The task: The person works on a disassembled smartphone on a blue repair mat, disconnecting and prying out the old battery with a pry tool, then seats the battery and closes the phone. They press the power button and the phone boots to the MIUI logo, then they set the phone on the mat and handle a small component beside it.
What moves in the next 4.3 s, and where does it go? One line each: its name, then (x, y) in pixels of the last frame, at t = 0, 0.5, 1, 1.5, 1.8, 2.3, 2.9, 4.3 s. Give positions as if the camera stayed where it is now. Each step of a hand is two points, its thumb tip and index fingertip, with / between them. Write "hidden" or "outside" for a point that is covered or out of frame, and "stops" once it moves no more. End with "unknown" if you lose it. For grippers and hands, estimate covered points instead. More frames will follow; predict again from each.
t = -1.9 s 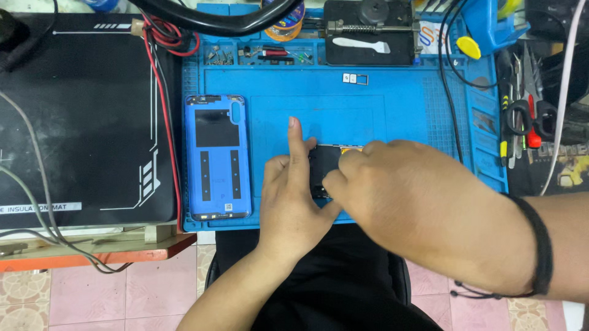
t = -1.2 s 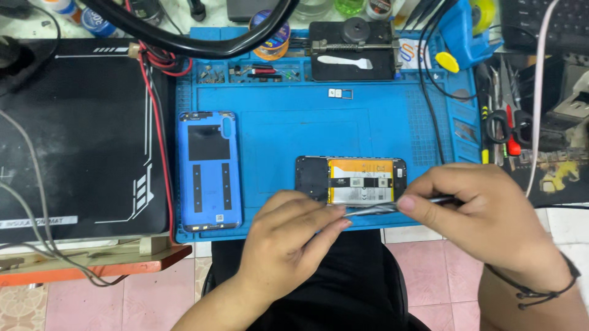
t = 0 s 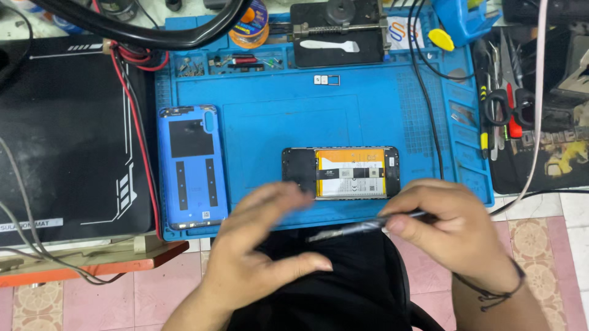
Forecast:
black smartphone without back cover: (341, 173) (336, 172) (308, 184) (319, 176) (312, 177) (347, 172) (342, 172) (312, 170)
silver precision screwdriver: (368, 225) (328, 169) hidden hidden hidden (340, 139) (340, 130) (307, 190)
left hand: (318, 268)/(297, 200) (324, 200)/(246, 150) (329, 199)/(254, 150) (330, 199)/(261, 149) (330, 201)/(260, 150) (329, 199)/(261, 152) (315, 211)/(252, 154) (318, 199)/(255, 154)
right hand: (386, 223)/(385, 212) (342, 176)/(346, 164) (321, 190)/(320, 178) (326, 179)/(335, 161) (306, 189)/(316, 163) (340, 157)/(344, 134) (351, 204)/(340, 145) (334, 195)/(337, 188)

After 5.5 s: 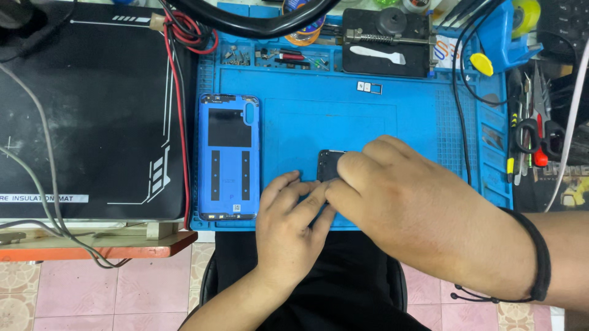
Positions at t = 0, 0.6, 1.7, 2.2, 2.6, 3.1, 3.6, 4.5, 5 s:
black smartphone without back cover: (331, 166) (327, 161) (361, 182) (365, 179) (355, 184) (353, 151) (288, 157) (284, 168) (289, 171)
silver precision screwdriver: hidden hidden (362, 162) (402, 131) stops
left hand: (336, 202)/(331, 184) (331, 206)/(293, 153) (336, 212)/(286, 153) (322, 203)/(286, 154) (322, 213)/(280, 161) (378, 213)/(351, 139) (321, 203)/(294, 152) (314, 220)/(290, 148) (313, 218)/(298, 163)
right hand: (366, 210)/(349, 199) (348, 207)/(334, 196) (372, 175)/(375, 161) (384, 182)/(389, 153) (360, 220)/(364, 161) (390, 157)/(347, 157) (353, 194)/(348, 176) (451, 151)/(451, 147) (448, 151)/(446, 149)

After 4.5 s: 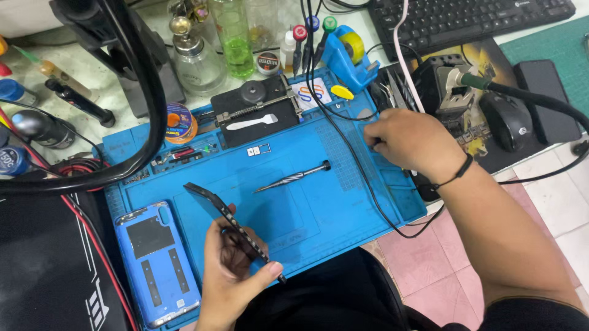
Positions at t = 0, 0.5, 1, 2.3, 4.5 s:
black smartphone without back cover: (236, 230) (246, 228) (248, 225) (296, 174) (293, 189)
left hand: (279, 267)/(236, 208) (283, 261)/(252, 215) (285, 255)/(256, 213) (327, 200)/(287, 158) (331, 221)/(293, 168)
right hand: (378, 148)/(376, 145) (378, 147)/(376, 146) (381, 57)/(383, 43) outside outside

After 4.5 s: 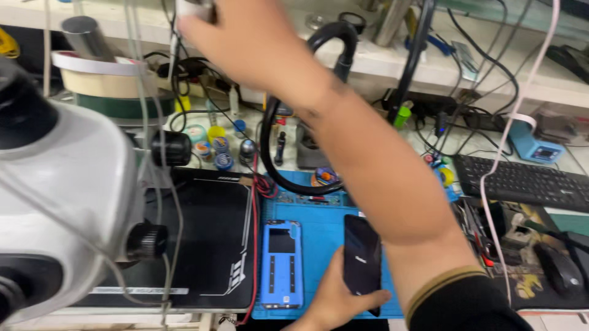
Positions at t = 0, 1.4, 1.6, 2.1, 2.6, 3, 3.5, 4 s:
black smartphone without back cover: (363, 261) (346, 264) (347, 264) (352, 261) (336, 266) (323, 265) (318, 268) (342, 269)
small metal blade: hidden hidden hidden hidden (425, 180) (394, 250) hidden hidden
left hand: (391, 300)/(365, 245) (370, 301)/(346, 249) (369, 300)/(346, 250) (374, 299)/(348, 248) (361, 300)/(345, 261) (351, 303)/(331, 267) (342, 302)/(327, 265) (368, 309)/(352, 267)
right hand: (212, 37)/(219, 13) (424, 49)/(430, 43) (429, 47)/(429, 41) (457, 34)/(450, 26) (440, 183)/(426, 169) (407, 261)/(396, 245) (469, 112)/(469, 102) (446, 34)/(445, 30)

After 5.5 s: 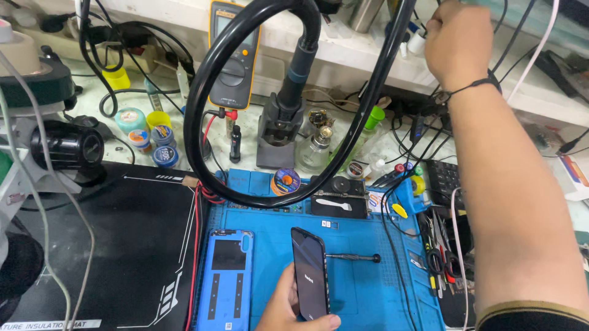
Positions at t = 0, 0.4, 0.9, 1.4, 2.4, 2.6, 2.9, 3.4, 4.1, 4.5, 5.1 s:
black smartphone without back cover: (311, 276) (306, 274) (290, 277) (297, 287) (296, 296) (295, 299) (292, 300) (291, 298) (292, 276) (268, 257) (258, 258)
small metal blade: hidden (442, 40) (406, 230) (348, 299) hidden hidden hidden hidden (324, 277) (340, 269) hidden
left hand: (332, 318)/(312, 259) (327, 315)/(308, 255) (311, 319)/(293, 263) outside/(286, 255) outside/(282, 263) outside/(281, 265) outside/(276, 267) outside/(278, 267) (318, 318)/(286, 253) (301, 276)/(264, 242) (284, 271)/(269, 240)
right hand: (436, 27)/(436, 24) (460, 33)/(458, 37) (412, 216)/(414, 212) (344, 306)/(352, 293) outside/(332, 329) outside/(332, 330) outside/(334, 330) outside (318, 292)/(318, 280) (337, 279)/(338, 269) outside/(287, 303)

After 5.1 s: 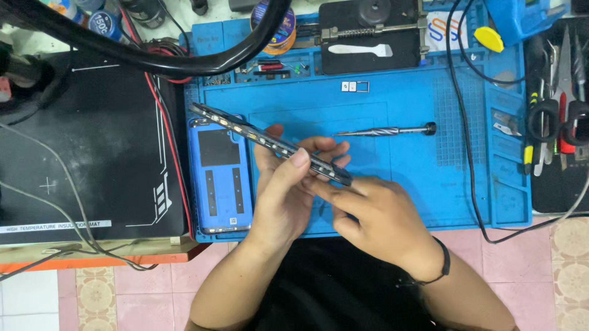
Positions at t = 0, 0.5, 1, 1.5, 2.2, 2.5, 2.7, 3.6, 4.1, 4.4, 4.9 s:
black smartphone without back cover: (271, 143) (253, 145) (278, 156) (290, 144) (267, 160) (262, 162) (263, 160) (283, 162) (288, 161) (290, 160) (296, 154)
yellow and black utility knife: (528, 143) (528, 143) (528, 143) (528, 143) (528, 143) (528, 143) (520, 141) (495, 138) (546, 103) (535, 97) hidden
left hand: (300, 156)/(285, 119) (291, 161)/(262, 120) (336, 191)/(277, 139) (344, 179)/(284, 124) (313, 200)/(252, 136) (309, 204)/(249, 135) (309, 202)/(250, 135) (325, 203)/(269, 134) (330, 200)/(277, 131) (331, 198)/(279, 130) (336, 190)/(287, 126)
right hand: (338, 211)/(317, 186) (390, 192)/(389, 172) (400, 188)/(401, 174) (393, 176)/(391, 162) (470, 163)/(485, 177) (534, 152)/(547, 146) (512, 116)/(511, 108) (511, 101)/(528, 101) (568, 113)/(558, 111) (559, 112)/(524, 91) outside

